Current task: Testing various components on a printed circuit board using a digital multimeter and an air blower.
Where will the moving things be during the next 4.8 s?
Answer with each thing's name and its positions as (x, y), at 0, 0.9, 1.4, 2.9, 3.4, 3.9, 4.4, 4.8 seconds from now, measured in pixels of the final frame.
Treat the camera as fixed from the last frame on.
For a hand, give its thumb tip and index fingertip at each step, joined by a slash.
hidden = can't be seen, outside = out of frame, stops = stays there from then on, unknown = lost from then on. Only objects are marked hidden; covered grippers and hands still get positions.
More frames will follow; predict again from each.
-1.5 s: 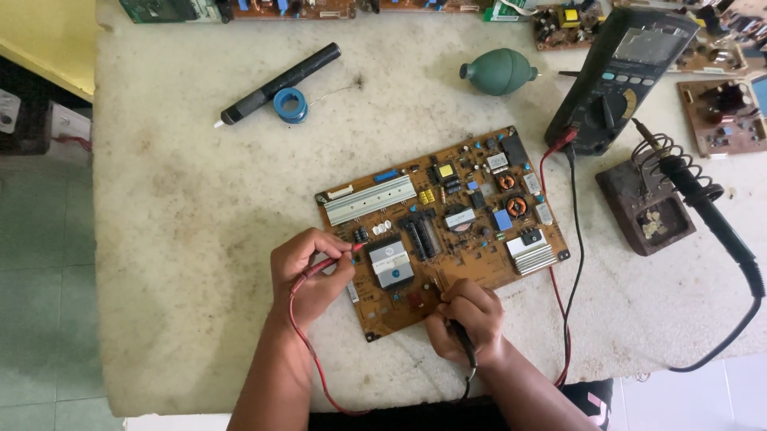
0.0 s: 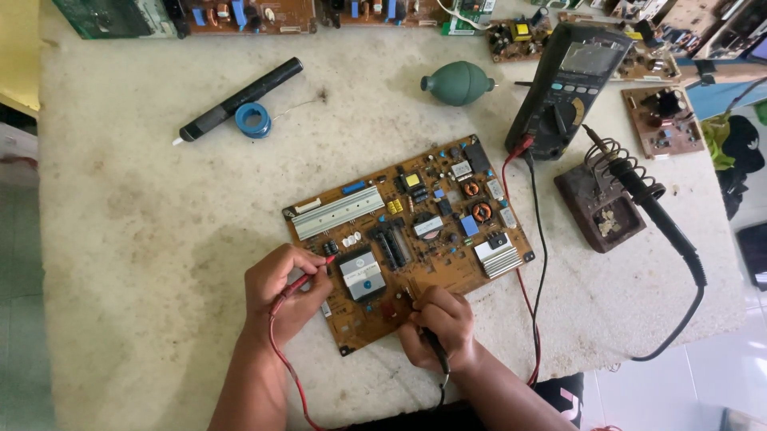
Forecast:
black multimeter probe: (430, 336) (415, 251) (410, 261) stops
right hand: (415, 318)/(427, 329) (389, 248)/(396, 251) (384, 253)/(395, 260) stops

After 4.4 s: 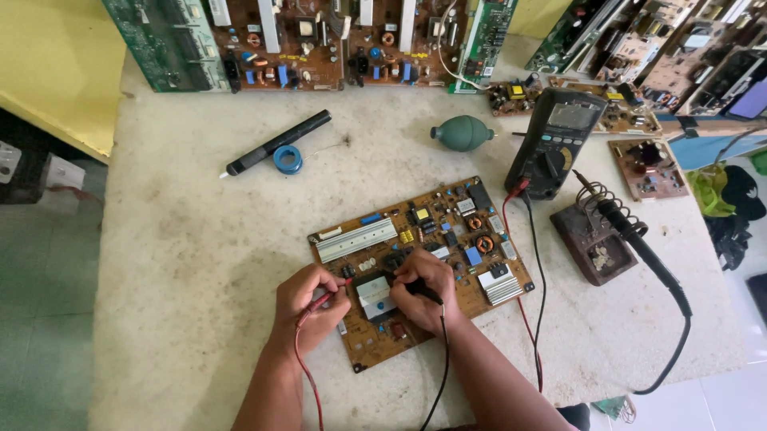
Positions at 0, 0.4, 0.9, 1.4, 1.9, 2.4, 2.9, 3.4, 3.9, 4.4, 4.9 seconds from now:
red multimeter probe: (324, 298) (324, 298) (308, 290) stops
black multimeter probe: (418, 287) (419, 287) (418, 287) (419, 288) (418, 288) (416, 286) (404, 273) (407, 280) stops
left hand: (340, 292)/(332, 295) (341, 290)/(332, 294) (323, 274)/(314, 286) (328, 277)/(321, 288) (327, 277)/(322, 288) stops
right hand: (396, 281)/(404, 288) (398, 281)/(408, 287) (398, 281)/(406, 287) (398, 280)/(407, 287) (398, 280)/(407, 288) (397, 281)/(406, 287) (385, 269)/(390, 268) (388, 272)/(397, 277) stops

